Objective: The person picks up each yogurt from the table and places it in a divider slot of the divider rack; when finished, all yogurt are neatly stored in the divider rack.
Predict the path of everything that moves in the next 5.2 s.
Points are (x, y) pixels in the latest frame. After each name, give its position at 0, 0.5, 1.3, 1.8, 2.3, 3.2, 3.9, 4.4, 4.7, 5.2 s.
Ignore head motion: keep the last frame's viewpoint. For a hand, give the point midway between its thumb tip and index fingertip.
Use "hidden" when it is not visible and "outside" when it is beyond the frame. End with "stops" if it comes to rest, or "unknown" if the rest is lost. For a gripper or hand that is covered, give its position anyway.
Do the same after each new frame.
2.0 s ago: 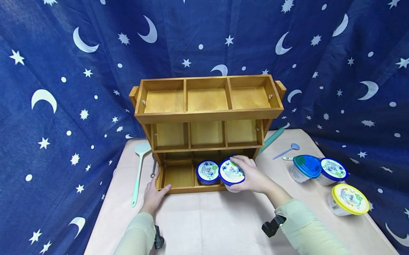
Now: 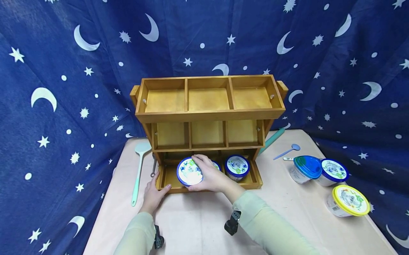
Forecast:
yogurt cup with blue-rimmed white lid: (190, 174) (186, 171) (179, 170) (179, 173) (179, 175) stops
right hand: (193, 174) (188, 171) (181, 169) (182, 173) (182, 175) (181, 177) (182, 176) (180, 175) (183, 176) (197, 177)

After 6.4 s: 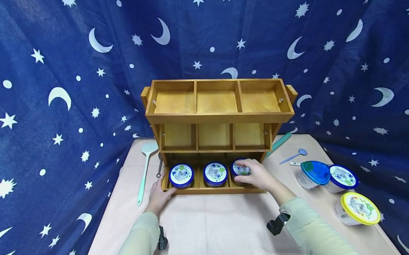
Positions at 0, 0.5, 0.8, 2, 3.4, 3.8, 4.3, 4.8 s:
yogurt cup with translucent blue lid: (313, 175) (313, 175) (313, 175) (313, 175) (310, 174) (309, 174) (306, 174) (305, 174)
right hand: (239, 172) (253, 169) (260, 165) (299, 160) (322, 167) (318, 167) (317, 171) (314, 171)

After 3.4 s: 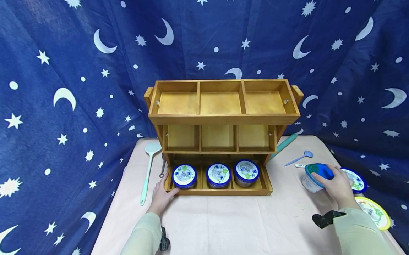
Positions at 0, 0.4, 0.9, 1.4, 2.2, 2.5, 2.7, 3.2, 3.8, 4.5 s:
yogurt cup with translucent blue lid: (316, 177) (315, 177) (312, 177) (310, 177) (309, 171) (309, 166) (307, 162) (304, 152) (298, 147) (299, 146)
right hand: (329, 170) (325, 170) (323, 174) (321, 174) (319, 168) (320, 163) (317, 159) (315, 148) (311, 143) (310, 143)

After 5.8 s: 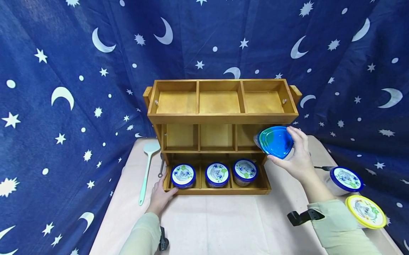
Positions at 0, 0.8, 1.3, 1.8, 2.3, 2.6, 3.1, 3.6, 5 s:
yogurt cup with translucent blue lid: (274, 142) (260, 138) stops
right hand: (283, 142) (269, 140) (266, 140) (267, 142) (268, 142) (271, 143) (283, 146) (291, 148) (339, 166)

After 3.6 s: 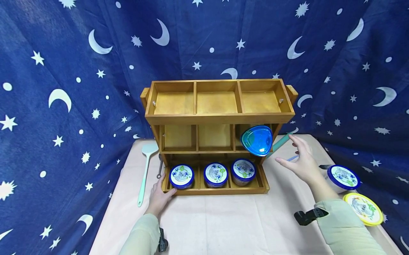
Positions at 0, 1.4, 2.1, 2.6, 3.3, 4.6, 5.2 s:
yogurt cup with yellow lid: (361, 210) (361, 210) (361, 210) (361, 210) (351, 207) (327, 195) (317, 190)
right hand: (289, 147) (336, 164) (357, 182) (358, 189) (355, 198) (333, 188) (323, 187)

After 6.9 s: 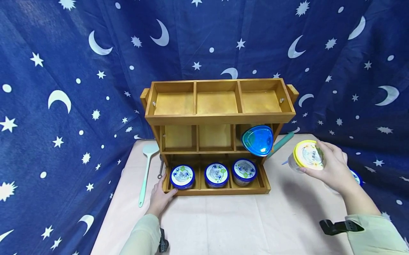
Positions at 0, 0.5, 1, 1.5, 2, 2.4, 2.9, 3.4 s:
yogurt cup with yellow lid: (307, 157) (310, 150) (310, 146) (304, 140) (292, 143) (281, 142) (253, 144) (235, 143)
right hand: (315, 154) (318, 150) (316, 148) (311, 143) (297, 143) (286, 143) (256, 147) (238, 147)

